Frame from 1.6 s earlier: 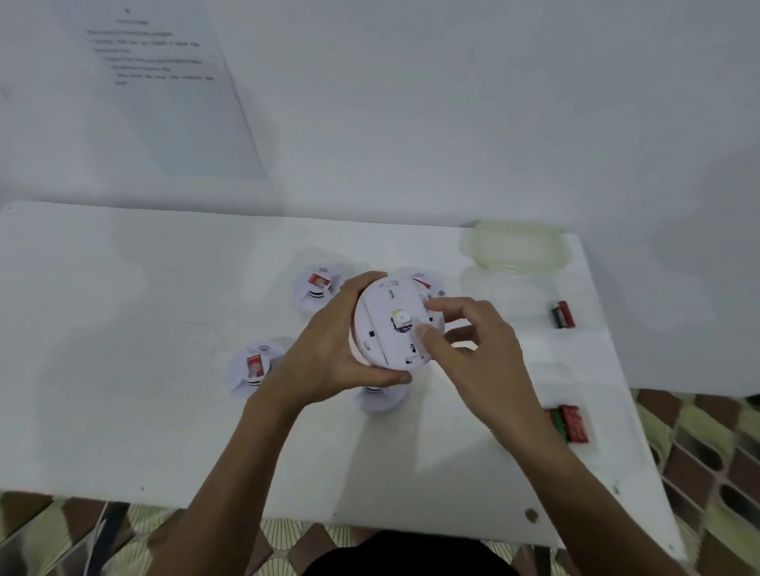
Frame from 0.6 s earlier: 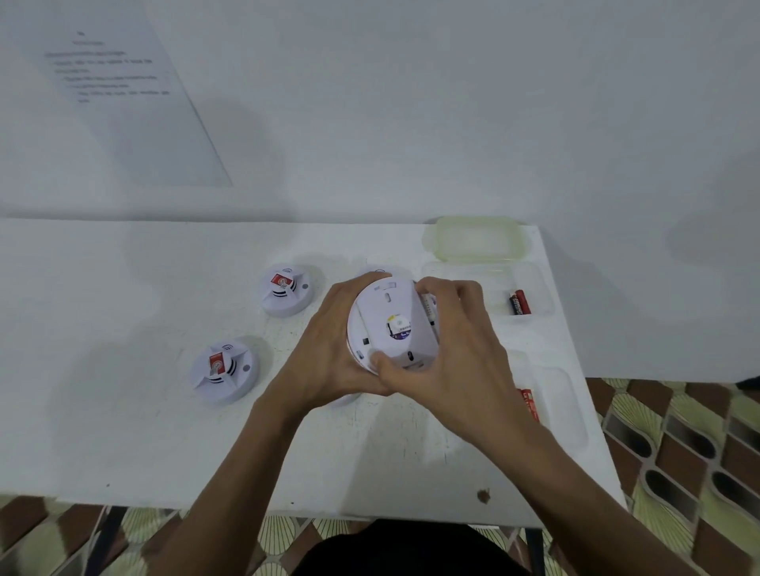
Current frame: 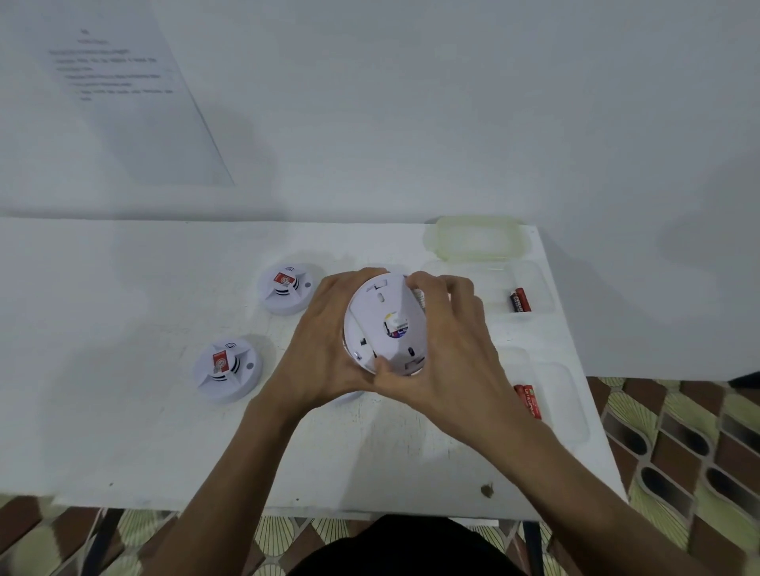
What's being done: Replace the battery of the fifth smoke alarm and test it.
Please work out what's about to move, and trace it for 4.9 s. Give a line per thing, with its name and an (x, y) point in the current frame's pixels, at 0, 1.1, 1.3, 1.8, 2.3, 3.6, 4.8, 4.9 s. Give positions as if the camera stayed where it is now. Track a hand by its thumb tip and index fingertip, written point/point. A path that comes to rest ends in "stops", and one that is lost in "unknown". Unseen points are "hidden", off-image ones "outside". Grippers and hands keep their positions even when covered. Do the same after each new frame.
round white smoke alarm: (387, 324) (391, 328) (378, 326) (342, 324) (341, 325) (365, 318) (404, 330) (410, 331)
white battery cover plate: (394, 324) (404, 326) (403, 332) (442, 333) (404, 368) (410, 390) stops
blue and yellow AA battery: hidden hidden hidden (354, 345) (354, 348) (375, 342) (493, 383) (484, 403)
blue and yellow AA battery: hidden hidden hidden (347, 334) (346, 338) (371, 330) (417, 342) (426, 340)
left hand: (408, 347)/(388, 271) (409, 359)/(391, 283) (404, 362)/(381, 276) (364, 364)/(338, 274) (362, 368)/(333, 282) (390, 353)/(355, 270) (425, 370)/(400, 283) (431, 371)/(404, 282)
right hand: (368, 362)/(404, 275) (380, 349)/(411, 292) (382, 354)/(413, 307) (447, 320)/(431, 310) (404, 360)/(408, 348) (382, 337)/(390, 333) (500, 373)/(503, 370) (490, 390)/(493, 385)

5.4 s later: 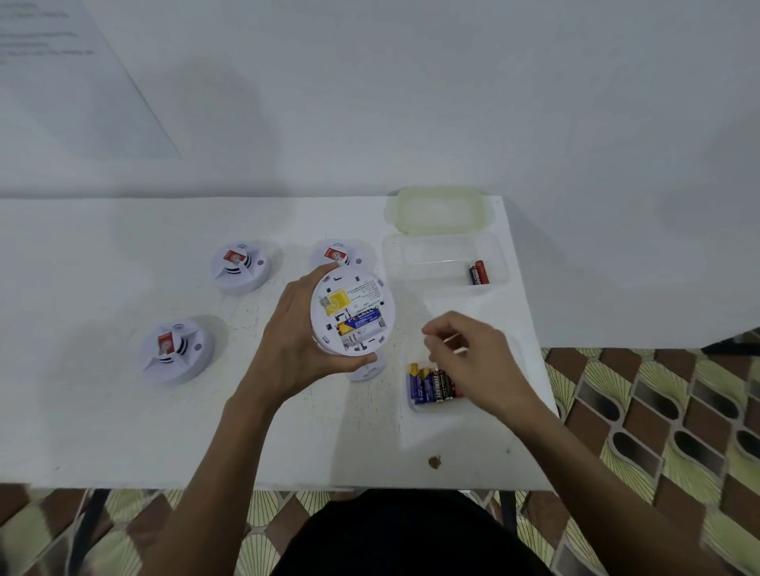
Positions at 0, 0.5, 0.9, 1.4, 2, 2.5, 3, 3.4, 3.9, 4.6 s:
round white smoke alarm: (353, 311) (346, 312) (342, 316) (341, 313) (366, 299) (382, 284) (388, 282) (380, 279) (388, 271) (387, 266)
blue and yellow AA battery: (359, 321) (347, 329) (363, 329) (375, 298) (418, 379) stops
black Eveready AA battery: (474, 274) (474, 274) (474, 274) (474, 274) (474, 274) (474, 274) (467, 267) (461, 261) (406, 263) (396, 275)
left hand: (376, 355)/(344, 267) (381, 357)/(357, 264) (378, 361)/(357, 271) (367, 359)/(343, 265) (388, 340)/(354, 256) (408, 324)/(375, 241) (408, 320)/(382, 237) (399, 316)/(372, 232) (412, 313)/(384, 227) (411, 307)/(386, 221)
right hand: (429, 337)/(423, 335) (360, 330)/(349, 328) (355, 328)/(343, 333) (381, 301)/(381, 291) (429, 371)/(426, 366) (484, 258)/(476, 254) (488, 268)/(478, 270) (461, 256)/(460, 248) (419, 263)/(414, 247) (404, 265)/(384, 262)

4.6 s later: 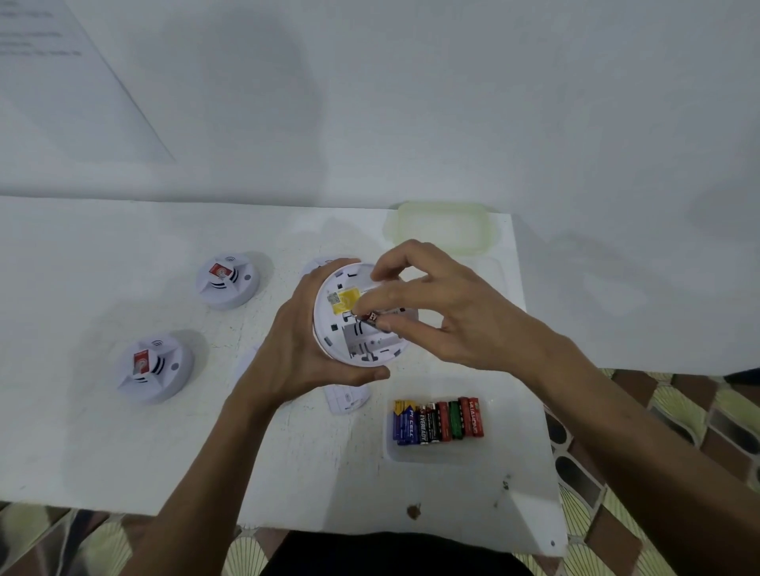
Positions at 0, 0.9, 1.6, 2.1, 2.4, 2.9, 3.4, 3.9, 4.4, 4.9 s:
round white smoke alarm: (361, 314) (366, 309) (365, 311) (360, 314) (359, 315) (359, 315) (355, 313) (353, 302) stops
black Eveready AA battery: (373, 321) (373, 322) (371, 323) (366, 326) (365, 326) (365, 325) (360, 324) (359, 314) stops
red AA battery: (451, 323) (451, 323) (451, 323) (451, 323) (451, 323) (408, 292) (416, 279) hidden hidden hidden
left hand: (385, 363)/(364, 261) (389, 363)/(364, 254) (384, 359)/(358, 257) (380, 364)/(354, 266) (380, 360)/(354, 261) (379, 359)/(354, 261) (376, 356)/(348, 264) (378, 345)/(345, 249) (373, 342)/(343, 252) (379, 340)/(338, 250)
right hand: (382, 311)/(360, 306) (395, 316)/(372, 267) (421, 290)/(406, 268) (478, 289)/(465, 287) (441, 297)/(450, 279) (406, 298)/(415, 295) (423, 285)/(421, 270) (394, 316)/(408, 302) (384, 326)/(391, 315) (379, 315)/(395, 305)

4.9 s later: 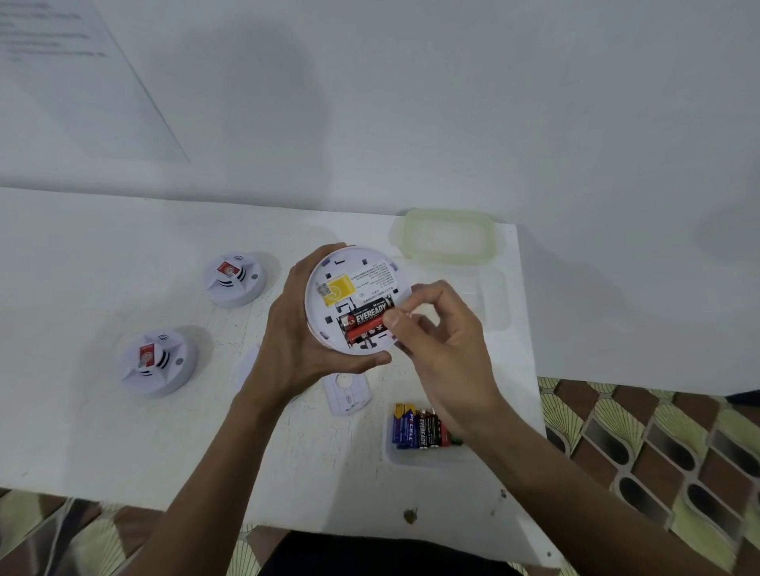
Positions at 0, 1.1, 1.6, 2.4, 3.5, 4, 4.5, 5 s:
round white smoke alarm: (359, 300) (355, 304) (357, 306) (298, 329) (216, 345) (209, 345) (182, 348) (195, 346)
white battery cover plate: (347, 390) (347, 390) (347, 390) (347, 390) (323, 375) (301, 336) (194, 343) (199, 344)
black Eveready AA battery: (366, 312) (361, 319) (368, 315) (305, 340) (222, 356) (215, 356) hidden hidden
red AA battery: (369, 328) (363, 334) (369, 333) (311, 352) (226, 369) (219, 369) hidden hidden
left hand: (384, 339)/(346, 251) (374, 350)/(347, 240) (379, 349)/(347, 247) (317, 383)/(295, 274) (229, 395)/(213, 295) (218, 392)/(210, 296) (194, 380)/(193, 289) (201, 363)/(196, 286)
right hand: (385, 316)/(400, 307) (385, 328)/(377, 296) (345, 323)/(379, 274) (287, 352)/(315, 304) (319, 379)/(353, 349) (300, 332)/(314, 338) (183, 359)/(218, 321) (190, 352)/(223, 314)

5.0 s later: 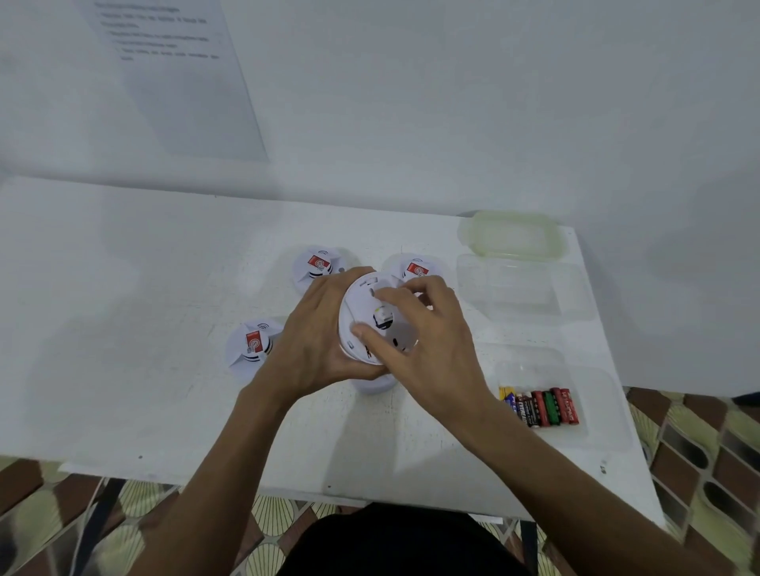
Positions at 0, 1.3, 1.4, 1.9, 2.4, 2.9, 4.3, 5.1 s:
round white smoke alarm: (378, 318) (372, 298) (369, 297) (395, 292) (416, 289) (420, 293) (417, 289) (416, 298)
white battery cover plate: (381, 316) (377, 297) (374, 295) hidden hidden hidden hidden hidden
left hand: (388, 333)/(374, 264) (396, 333)/(378, 263) (393, 338)/(370, 257) (412, 343)/(393, 230) (433, 336)/(408, 235) (414, 343)/(406, 249) stops
right hand: (360, 326)/(376, 294) (391, 278)/(389, 279) (416, 275)/(396, 274) (421, 283)/(409, 249) (458, 287)/(437, 247) (458, 290)/(443, 247) (430, 327)/(438, 246) (426, 347)/(434, 252)

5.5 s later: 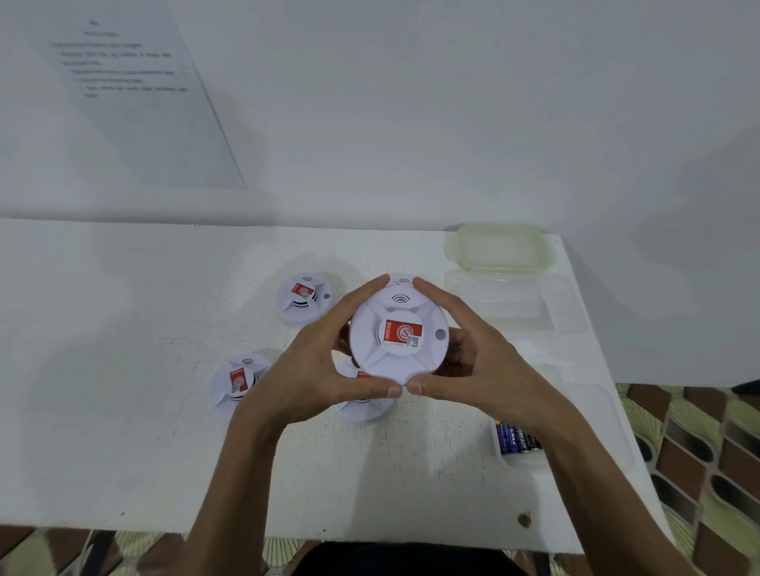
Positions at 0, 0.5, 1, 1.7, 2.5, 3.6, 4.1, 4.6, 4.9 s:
round white smoke alarm: (399, 334) (399, 335) (400, 336) (403, 340) (389, 354) (210, 298) (210, 300) (204, 298) (204, 298)
left hand: (401, 381)/(386, 281) (401, 381)/(385, 281) (402, 384)/(387, 283) (408, 389)/(390, 287) (397, 405)/(359, 313) (190, 320)/(185, 281) (187, 318)/(180, 283) (238, 295)/(231, 259) (379, 264)/(369, 232)
right hand: (413, 385)/(416, 286) (410, 385)/(414, 287) (413, 385)/(416, 287) (415, 388)/(418, 293) (404, 415)/(405, 310) (197, 321)/(215, 276) (210, 321)/(222, 275) (260, 278)/(261, 258) (413, 241)/(411, 221)

